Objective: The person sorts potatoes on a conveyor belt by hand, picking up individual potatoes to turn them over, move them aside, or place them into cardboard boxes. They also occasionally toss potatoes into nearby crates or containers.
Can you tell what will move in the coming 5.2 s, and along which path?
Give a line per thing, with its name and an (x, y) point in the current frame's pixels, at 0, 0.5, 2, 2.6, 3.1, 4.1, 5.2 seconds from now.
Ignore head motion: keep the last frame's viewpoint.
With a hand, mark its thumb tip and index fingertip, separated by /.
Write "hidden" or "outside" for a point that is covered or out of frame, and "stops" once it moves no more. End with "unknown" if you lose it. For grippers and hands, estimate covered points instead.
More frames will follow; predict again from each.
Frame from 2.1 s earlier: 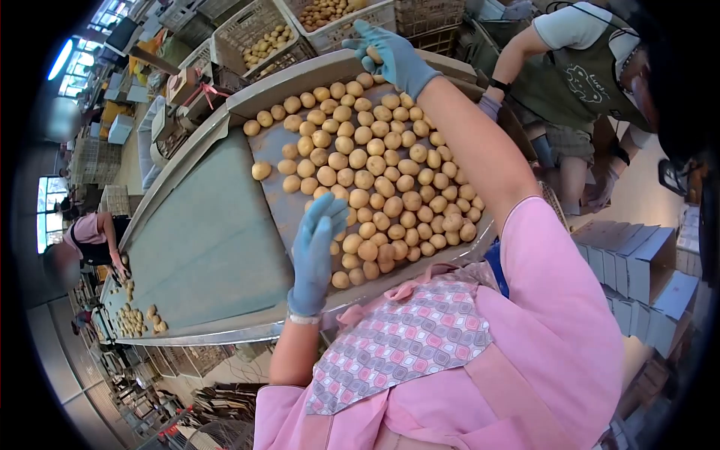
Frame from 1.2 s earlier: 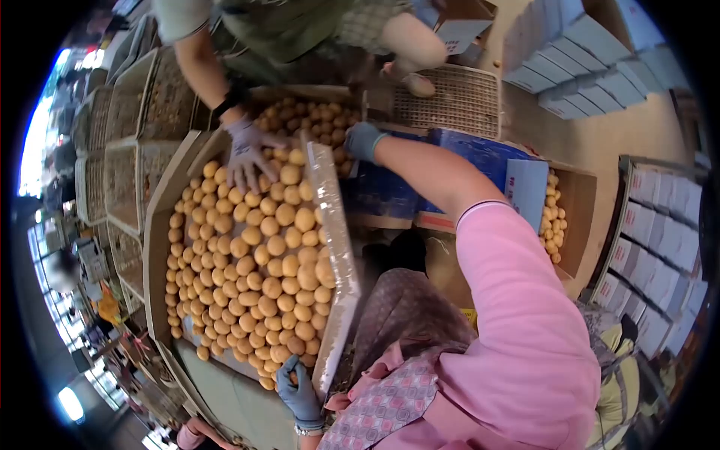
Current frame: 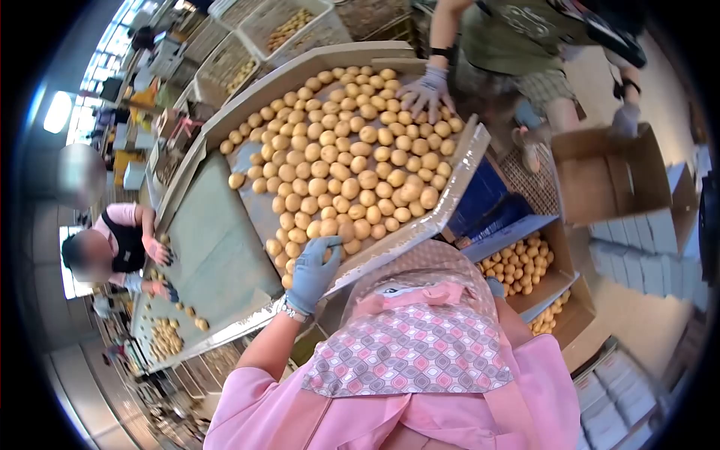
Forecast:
brownish potato: hidden hidden (305, 168) (285, 191) (270, 210) (306, 364) hidden
left hand: (337, 251)/(337, 241) (318, 247)/(313, 234) (260, 275)/(248, 266) (256, 273)/(249, 264) (263, 216)/(275, 194) (294, 369)/(295, 360) (276, 257)/(271, 247)
right hand: (479, 280)/(480, 282) (484, 254)/(486, 249) (294, 164)/(300, 171) (286, 160)/(268, 158) (275, 192)/(264, 185) (367, 201)/(356, 189) (345, 245)/(340, 245)

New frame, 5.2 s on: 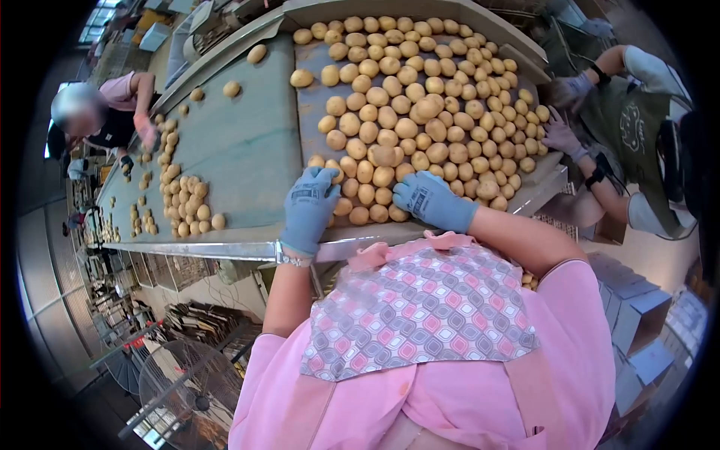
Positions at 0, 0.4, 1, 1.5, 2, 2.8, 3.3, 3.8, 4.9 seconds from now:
left hand: (337, 187)/(334, 173) (358, 200)/(353, 181) (387, 205)/(380, 174) (347, 176)/(348, 155) (335, 163)/(334, 141) (346, 173)/(348, 153) (369, 183)/(373, 163) (369, 174)/(369, 150) (367, 174)/(375, 151)
right hand: (410, 204)/(405, 202) (412, 201)/(404, 195) (397, 194)/(381, 184) (423, 98)/(415, 91) (410, 137)/(409, 123) (444, 113)/(445, 102) (409, 147)/(411, 140) (407, 141)/(419, 122) (441, 209)/(434, 198)

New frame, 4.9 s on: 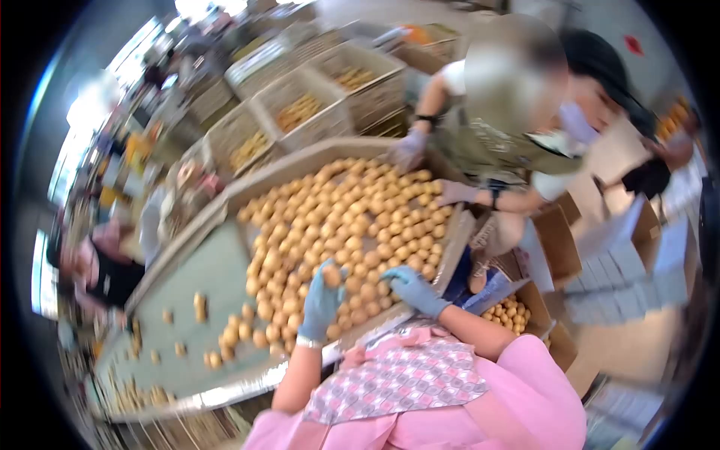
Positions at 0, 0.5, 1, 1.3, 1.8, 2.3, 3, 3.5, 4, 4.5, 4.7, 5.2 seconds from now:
yellow potato: (332, 276) (333, 270) (336, 336) (339, 373) (345, 425) (341, 426) outside outside (349, 444) (343, 442) outside outside
left hand: (331, 278)/(331, 264) (322, 269)/(331, 255) (326, 270)/(325, 256) (276, 343)/(288, 321) (337, 425)/(328, 419) (330, 435)/(325, 422) outside outside outside/(332, 445) (334, 449)/(325, 442) outside outside
right hand: (391, 282)/(383, 278) (386, 277)/(379, 276) (325, 155)/(321, 153) (291, 328)/(272, 324) (304, 369)/(275, 377) (305, 370)/(270, 373) (304, 379)/(269, 380) (298, 352)/(269, 360) (301, 381)/(269, 383) (300, 377)/(267, 383) (299, 379)/(267, 385) (293, 385)/(262, 393)

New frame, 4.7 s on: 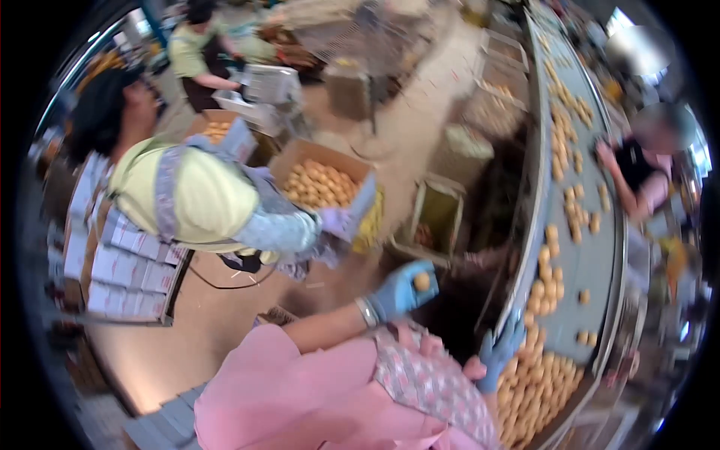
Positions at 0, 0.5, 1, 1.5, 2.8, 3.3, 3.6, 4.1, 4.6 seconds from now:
yellow potato: (422, 281) (431, 228) hidden hidden hidden hidden hidden hidden hidden
left hand: (423, 276)/(432, 265) (411, 219)/(422, 227) (492, 298)/(503, 290) (546, 322)/(551, 321) (531, 303)/(547, 293) (533, 292)/(547, 277) (532, 293)/(549, 274) (528, 312)/(541, 297) (532, 311)/(544, 301)
right hand: (491, 336)/(516, 316) (494, 331)/(518, 309) (493, 328)/(515, 308) (495, 327)/(511, 318) (443, 392)/(462, 393) (511, 306)/(528, 290) (542, 275)/(557, 261) (485, 385)/(499, 379) (437, 416)/(449, 414)

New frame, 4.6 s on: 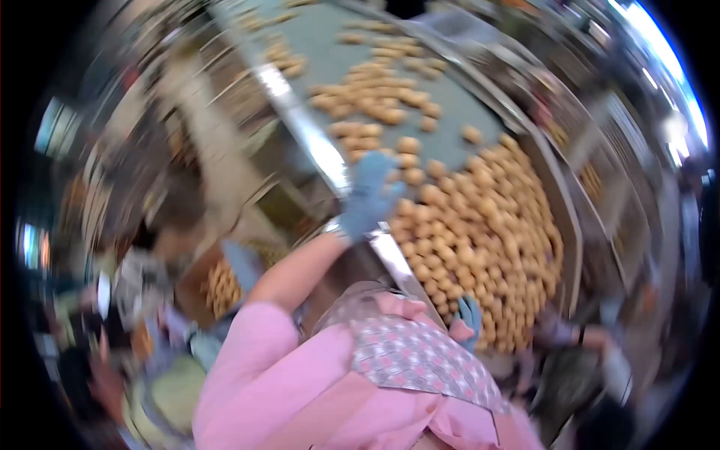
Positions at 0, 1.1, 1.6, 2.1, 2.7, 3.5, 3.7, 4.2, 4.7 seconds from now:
pair of potatoes: hidden hidden hidden hidden (490, 278) (348, 214) (297, 214) hidden hidden
left hand: (400, 187)/(398, 169) (418, 158)/(426, 159) (398, 176)/(409, 169) (374, 156)/(380, 139) (389, 123)/(403, 112) (334, 195)/(359, 194) (286, 201)/(292, 202) (421, 203)/(440, 195) (409, 175)/(430, 165)
right hand: (465, 316)/(471, 303) (464, 310)/(469, 301) (471, 247)/(480, 215) (473, 240)/(482, 217) (495, 286)/(503, 262) (469, 260)/(470, 241) (464, 263)/(468, 247) (468, 313)/(475, 304) (472, 316)/(476, 308)

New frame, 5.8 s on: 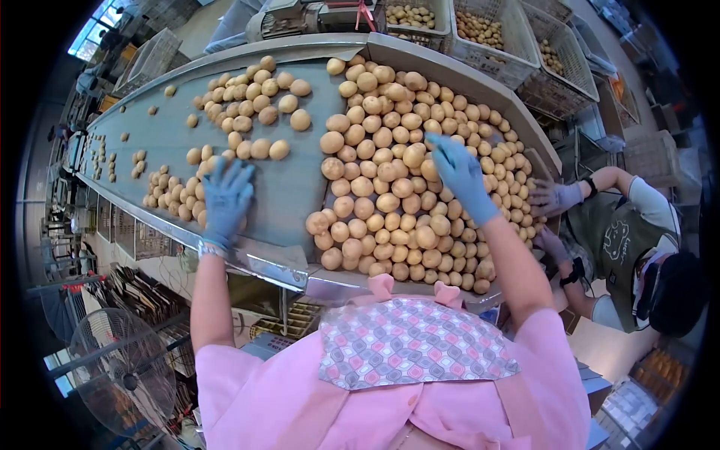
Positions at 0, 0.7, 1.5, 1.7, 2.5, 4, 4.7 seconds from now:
yellow potato: hidden hidden (368, 197) (370, 205) (370, 254) hidden hidden
left hand: (245, 186)/(243, 164) (287, 174)/(293, 147) (319, 158)/(327, 127) (326, 196)/(322, 159) (223, 268)/(193, 261) (379, 130)/(388, 96) (232, 150)/(227, 125)
right hand: (435, 152)/(430, 136) (340, 169)/(344, 166) (377, 199)/(368, 198) (382, 198)/(360, 211) (368, 242)/(355, 235) (460, 282)/(462, 269) (486, 184)/(484, 173)

